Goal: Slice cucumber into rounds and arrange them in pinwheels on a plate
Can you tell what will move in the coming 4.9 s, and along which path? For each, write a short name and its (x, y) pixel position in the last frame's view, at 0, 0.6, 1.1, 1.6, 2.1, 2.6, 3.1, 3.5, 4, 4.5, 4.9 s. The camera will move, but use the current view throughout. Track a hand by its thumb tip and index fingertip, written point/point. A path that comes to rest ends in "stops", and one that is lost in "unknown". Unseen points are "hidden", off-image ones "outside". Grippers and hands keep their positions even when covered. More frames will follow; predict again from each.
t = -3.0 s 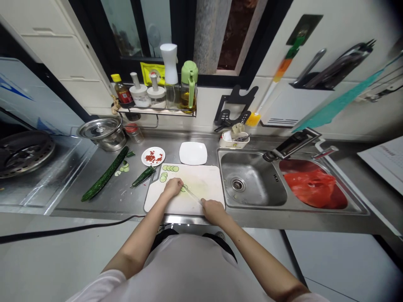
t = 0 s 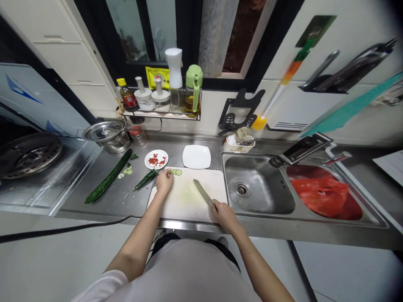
kitchen knife: (205, 195) (207, 194) (206, 195) (206, 195) (208, 195) (199, 200) (200, 200) (201, 201) (200, 200) stops
round cucumber slice: (179, 172) (179, 172) (180, 174) (186, 185) stops
left hand: (171, 175)/(171, 172) (177, 173)/(178, 170) (177, 173)/(178, 172) (185, 181)/(188, 184) (184, 181)/(189, 181) (186, 189)/(185, 184) stops
right hand: (213, 205)/(213, 207) (215, 206)/(215, 207) (214, 206)/(214, 207) (215, 206)/(214, 207) (216, 205)/(215, 207) (208, 209)/(207, 210) (208, 208)/(207, 209) (209, 210)/(208, 211) (209, 210)/(206, 209) stops

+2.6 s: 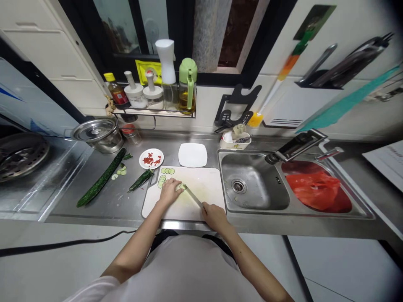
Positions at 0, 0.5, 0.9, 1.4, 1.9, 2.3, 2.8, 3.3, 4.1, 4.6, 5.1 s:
round cucumber slice: (183, 186) (183, 186) (183, 186) (182, 186) (181, 187) (182, 187) (183, 187) (183, 188) (184, 188) (183, 189) (164, 186)
left hand: (182, 189)/(182, 183) (183, 189)/(182, 184) (183, 188)/(182, 184) (183, 189)/(181, 184) (182, 189)/(180, 185) (182, 188)/(179, 185) (179, 187)/(181, 185) (179, 187)/(181, 185) (180, 187)/(181, 185) (180, 187)/(181, 187) (162, 186)/(164, 183)

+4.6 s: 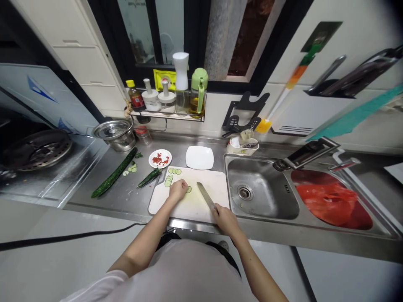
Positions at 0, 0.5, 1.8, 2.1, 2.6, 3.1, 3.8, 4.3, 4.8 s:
kitchen knife: (207, 198) (206, 197) (208, 195) (210, 197) (207, 195) (200, 196) (201, 198) (198, 195) (198, 195)
round cucumber slice: (188, 189) (171, 185) hidden hidden hidden hidden hidden hidden hidden
round cucumber slice: (179, 171) (179, 171) (179, 171) (179, 171) (188, 181) (189, 185) stops
left hand: (186, 187)/(186, 187) (169, 184)/(170, 182) (177, 172)/(176, 168) (178, 172)/(177, 169) (184, 179)/(184, 178) (185, 182)/(186, 183) stops
right hand: (214, 209)/(215, 210) (213, 208)/(212, 210) (215, 207)/(215, 209) (217, 209)/(217, 211) (214, 207)/(214, 209) (209, 205)/(207, 205) (210, 209)/(206, 208) (207, 206)/(204, 204) (207, 205)/(204, 203)

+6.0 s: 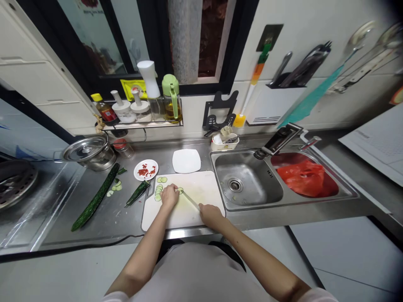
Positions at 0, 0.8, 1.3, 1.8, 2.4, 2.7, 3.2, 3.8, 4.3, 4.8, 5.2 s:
kitchen knife: (192, 201) (192, 201) (193, 202) (191, 201) (201, 201) (203, 201) (202, 199) (199, 199) (200, 199) (201, 199) (204, 201)
round cucumber slice: (180, 190) (181, 192) (182, 192) (181, 192) (183, 193) (184, 193) (179, 196) (159, 199) stops
left hand: (178, 191)/(177, 189) (177, 191)/(179, 190) (176, 191)/(179, 190) (176, 192)/(179, 190) (178, 192)/(179, 190) (179, 191)/(180, 190) (176, 196)/(177, 194) (155, 200)/(155, 198) (153, 201)/(153, 199) (161, 182)/(159, 177) (162, 181)/(162, 177)
right hand: (203, 211)/(201, 211) (202, 210)/(200, 209) (204, 212)/(201, 211) (203, 210)/(199, 208) (210, 210)/(209, 211) (212, 211)/(211, 213) (210, 209)/(210, 211) (208, 209)/(208, 210) (208, 209)/(208, 211) (210, 209)/(210, 210) (213, 211)/(213, 213)

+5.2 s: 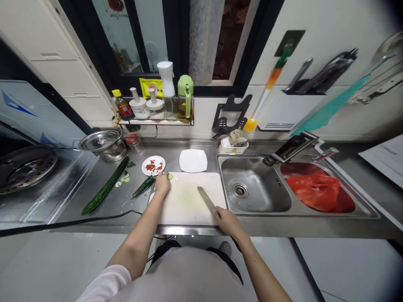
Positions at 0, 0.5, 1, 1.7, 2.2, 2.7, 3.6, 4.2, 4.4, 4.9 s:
kitchen knife: (208, 201) (206, 201) (200, 206) stops
round cucumber slice: (170, 176) (183, 186) (187, 192) stops
left hand: (168, 178)/(168, 174) (179, 186)/(179, 185) (183, 192)/(184, 190) stops
right hand: (216, 212)/(216, 215) (214, 212)/(214, 214) (208, 216)/(208, 218) (209, 218)/(208, 217) stops

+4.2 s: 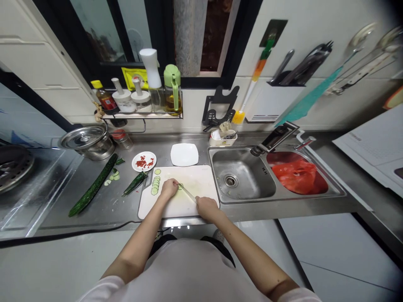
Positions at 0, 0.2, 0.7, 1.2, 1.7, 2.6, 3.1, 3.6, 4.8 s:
kitchen knife: (190, 195) (190, 195) (191, 197) (202, 192) (201, 190) stops
round cucumber slice: (180, 187) (180, 187) (180, 187) (182, 186) (182, 188) (156, 195) stops
round cucumber slice: (157, 171) (157, 171) (157, 171) (157, 171) (157, 171) (157, 171) (157, 171) (157, 171) (181, 183)
left hand: (176, 187)/(178, 185) (176, 187)/(178, 185) (176, 187)/(178, 185) (179, 185)/(180, 184) (179, 187)/(181, 187) (154, 194)/(153, 196) (151, 194)/(150, 193) (158, 173)/(155, 169) (178, 181)/(179, 180)
right hand: (200, 204)/(197, 203) (201, 205)/(198, 204) (201, 205)/(199, 205) (209, 201)/(209, 203) (208, 199)/(208, 201) stops

